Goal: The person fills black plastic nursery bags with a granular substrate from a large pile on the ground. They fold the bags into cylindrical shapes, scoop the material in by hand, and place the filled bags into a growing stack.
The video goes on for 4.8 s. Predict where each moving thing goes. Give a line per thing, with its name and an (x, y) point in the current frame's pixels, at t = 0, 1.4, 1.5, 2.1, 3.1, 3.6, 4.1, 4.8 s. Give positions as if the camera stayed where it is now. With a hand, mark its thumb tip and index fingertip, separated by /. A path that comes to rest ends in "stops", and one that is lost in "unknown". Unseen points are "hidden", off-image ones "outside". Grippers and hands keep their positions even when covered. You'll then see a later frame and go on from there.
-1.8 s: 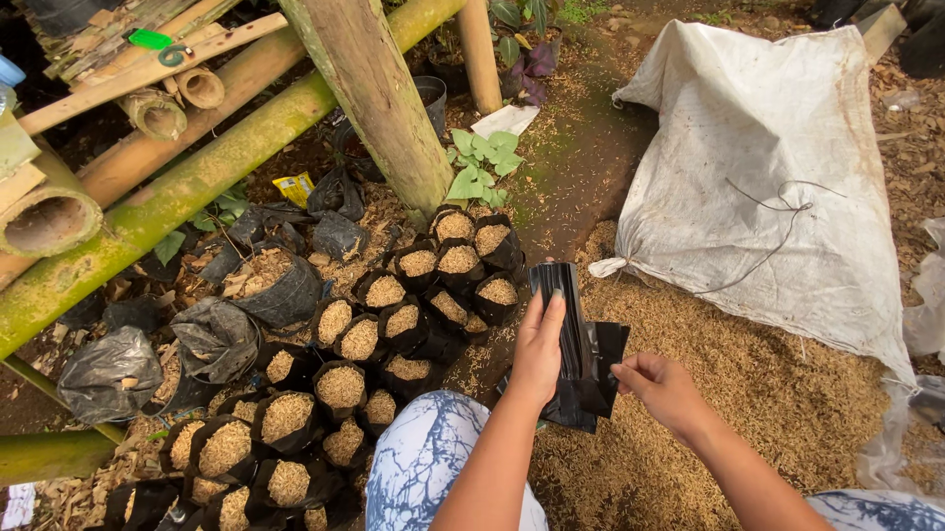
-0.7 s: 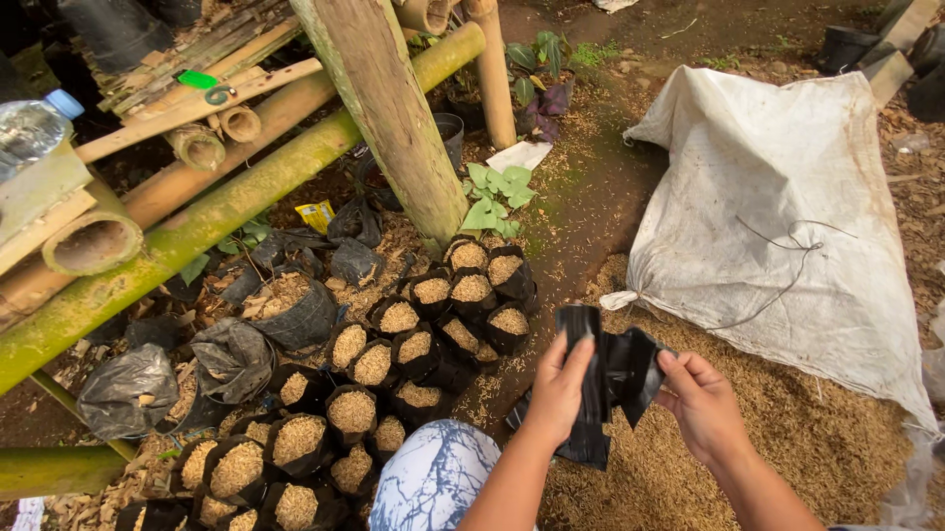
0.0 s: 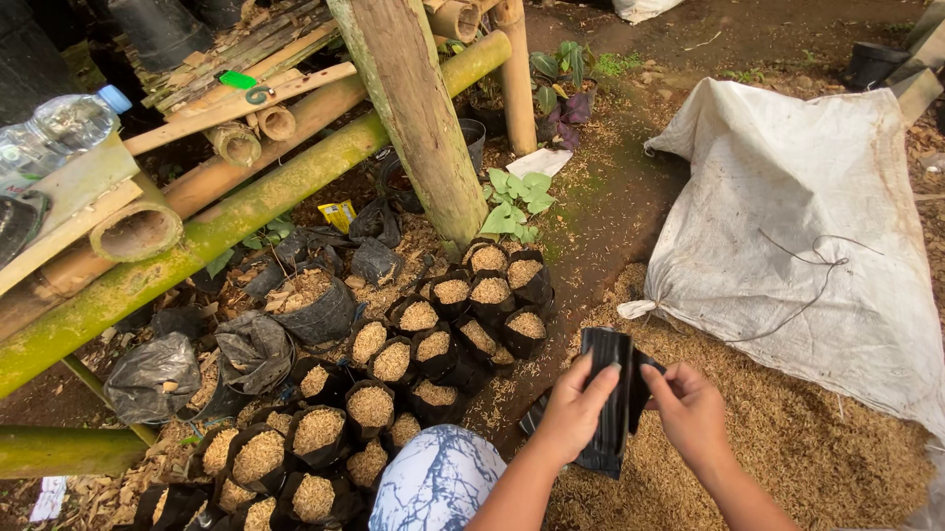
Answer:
bundle of flat black plastic nursery bags: (605, 392) (586, 384) (607, 391) (661, 397) (618, 382) (630, 377) (660, 395) (654, 402)
left hand: (613, 369)/(623, 356) (595, 364)/(590, 342) (617, 373)/(610, 346) (674, 375)/(681, 356) (621, 362)/(628, 345) (631, 353)/(638, 337) (669, 378)/(670, 350) (659, 382)/(668, 365)
right hand: (647, 374)/(649, 386) (633, 382)/(620, 390) (642, 388)/(640, 397) (707, 413)/(704, 420) (655, 399)/(649, 407) (657, 412)/(653, 413) (685, 401)/(684, 416) (680, 412)/(670, 417)

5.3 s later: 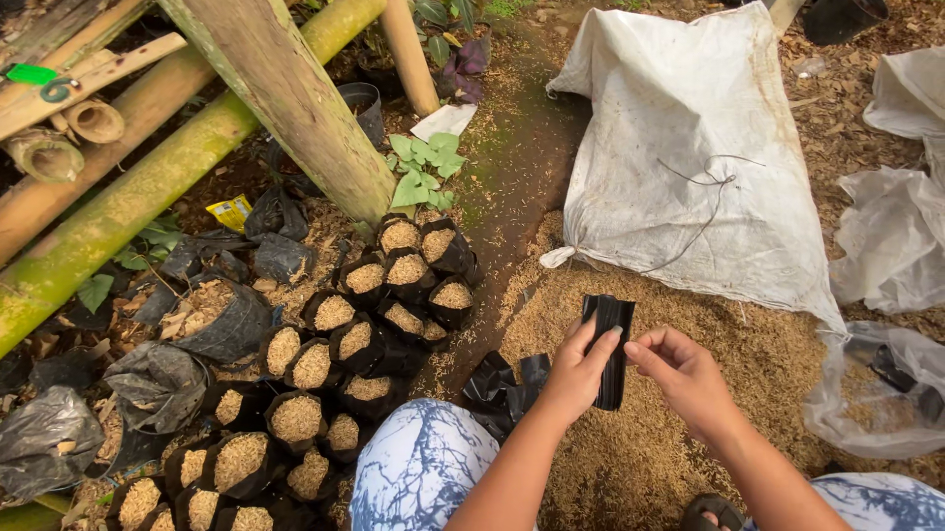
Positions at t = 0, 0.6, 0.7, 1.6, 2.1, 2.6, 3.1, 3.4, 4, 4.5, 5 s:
bundle of flat black plastic nursery bags: (608, 351) (602, 344) (602, 343) (610, 345) (592, 335) (570, 329) (586, 329) (586, 330) (603, 334) stops
left hand: (613, 334)/(616, 313) (608, 325)/(612, 308) (608, 327)/(610, 308) (615, 329)/(621, 310) (597, 312)/(595, 293) (572, 311)/(573, 290) (601, 320)/(588, 287) (592, 316)/(597, 300) (607, 322)/(609, 301) (603, 318)/(604, 301) (595, 314)/(588, 299)
right hand: (634, 350)/(636, 353) (626, 367)/(636, 357) (624, 367)/(633, 355) (641, 343)/(632, 344) (661, 318)/(661, 330) (610, 351)/(600, 340) (602, 355)/(607, 340) (618, 339)/(609, 328) (627, 339)/(628, 345) (642, 331)/(642, 342) (643, 327)/(644, 338)

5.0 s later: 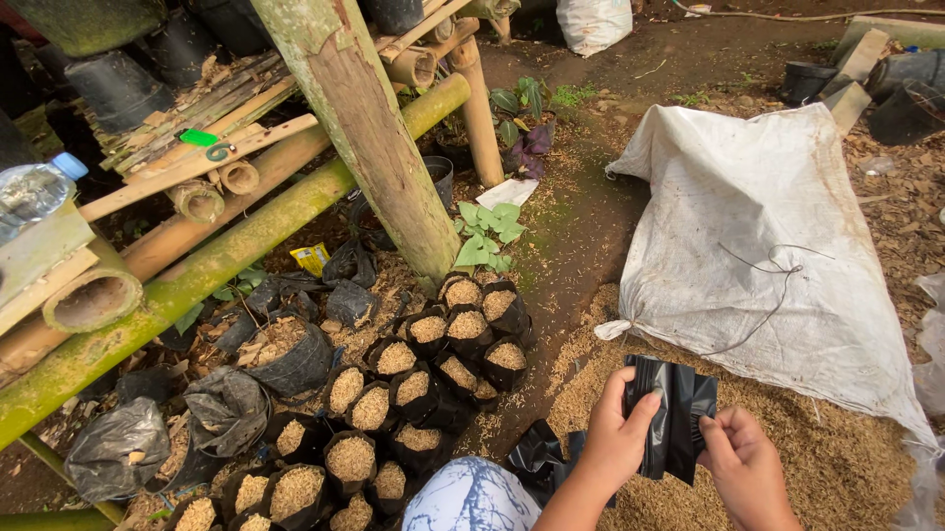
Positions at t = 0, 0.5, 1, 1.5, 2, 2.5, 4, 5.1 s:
bundle of flat black plastic nursery bags: (656, 414) (643, 413) (631, 412) (648, 415) (660, 421) (601, 388) (633, 413) (624, 402)
flat black plastic nursery bag: (694, 422) (712, 408) hidden hidden hidden hidden hidden hidden
left hand: (655, 396)/(648, 380) (638, 391)/(630, 382) (630, 388)/(632, 385) (659, 402)/(641, 388) (658, 404)/(646, 392) (590, 373)/(588, 373) (638, 394)/(623, 392) (615, 382)/(608, 385)
right hand: (706, 417)/(707, 429) (737, 409)/(738, 421) (655, 438)/(655, 441) (669, 436)/(678, 434) (682, 435)/(682, 438) (730, 416)/(729, 425) (669, 425)/(666, 422) (693, 436)/(691, 444)

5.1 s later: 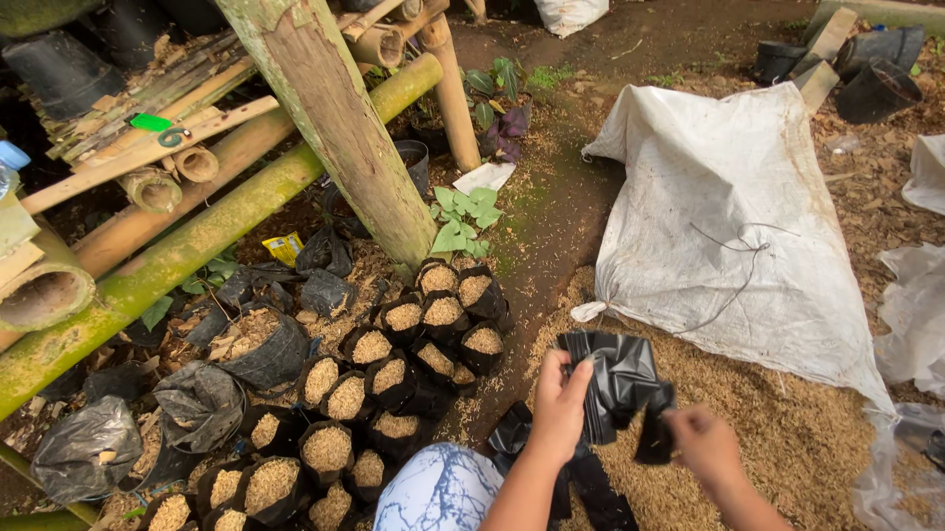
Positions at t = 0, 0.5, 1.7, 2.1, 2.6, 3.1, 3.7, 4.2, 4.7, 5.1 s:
bundle of flat black plastic nursery bags: (600, 381) (626, 399) (636, 412) (638, 412) (638, 411) (593, 375) (620, 399) (633, 401) (636, 402) (596, 376)
flat black plastic nursery bag: hidden hidden hidden hidden (669, 415) (727, 391) hidden hidden hidden hidden
flat black plastic nursery bag: hidden hidden hidden hidden hidden hidden hidden hidden (662, 402) (688, 391)
left hand: (590, 361)/(584, 365) (617, 378)/(608, 381) (642, 392)/(629, 396) (639, 390)/(627, 395) (634, 385)/(629, 390) (595, 368)/(592, 372) (601, 370)/(621, 379) (634, 387)/(626, 397) (628, 386)/(632, 395) (591, 362)/(599, 353)
right hand: (667, 411)/(664, 419) (665, 392)/(650, 389) (651, 425)/(664, 414) (657, 421)/(663, 408) (671, 413)/(667, 408) (727, 390)/(723, 401) (652, 412)/(644, 395) (642, 417)/(650, 405) (661, 412)/(659, 411) (701, 389)/(698, 397)

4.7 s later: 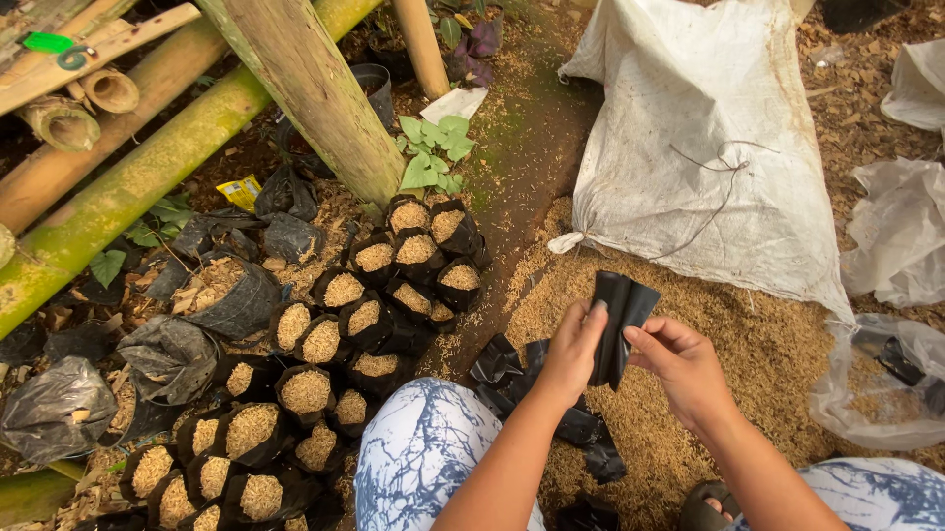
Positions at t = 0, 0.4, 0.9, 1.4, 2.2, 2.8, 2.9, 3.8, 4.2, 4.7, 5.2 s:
bundle of flat black plastic nursery bags: (611, 326) (572, 303) (578, 312) (607, 319) (572, 307) (600, 324) (605, 324) (581, 319) (593, 324) (598, 324) (596, 317)
flat black plastic nursery bag: (636, 324) (662, 312) hidden hidden hidden hidden hidden hidden hidden hidden hidden
flat black plastic nursery bag: hidden hidden hidden (632, 313) (628, 336) hidden hidden hidden hidden hidden hidden
left hand: (603, 311)/(607, 319) (567, 289)/(575, 280) (562, 289)/(581, 295) (607, 309)/(599, 310) (553, 284)/(574, 289) (607, 311)/(597, 314) (606, 310)/(596, 313) (568, 295)/(578, 312) (590, 302)/(593, 318) (588, 301)/(589, 320) (588, 296)/(585, 317)
right hand: (635, 334)/(633, 334) (673, 311)/(670, 318) (618, 328)/(609, 322) (626, 326)/(626, 327) (651, 322)/(646, 333) (619, 335)/(627, 334) (628, 330)/(629, 332) (614, 335)/(606, 329) (606, 343)/(612, 329) (620, 335)/(619, 337) (639, 330)/(638, 334)

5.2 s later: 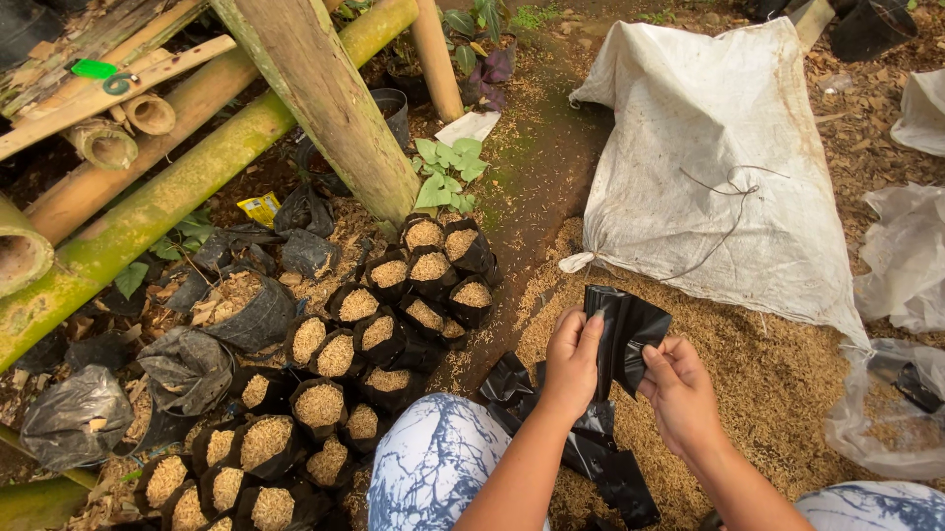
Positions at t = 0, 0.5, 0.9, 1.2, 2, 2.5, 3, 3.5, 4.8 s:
bundle of flat black plastic nursery bags: (607, 338) (583, 325) (609, 335) (609, 340) (612, 343) (585, 334) (616, 344) (615, 344) (597, 337)
left hand: (600, 317)/(597, 337) (568, 305)/(577, 315) (610, 324)/(601, 326) (606, 320)/(596, 335) (616, 325)/(614, 323) (566, 310)/(588, 311) (621, 331)/(613, 340) (627, 332)/(615, 340) (604, 320)/(604, 321)
right hand: (650, 352)/(649, 356) (610, 377)/(608, 375) (617, 360)/(626, 353) (624, 362)/(630, 355) (649, 345)/(650, 354) (622, 369)/(615, 363) (625, 365)/(634, 354) (634, 357)/(637, 348) (693, 329)/(685, 335)

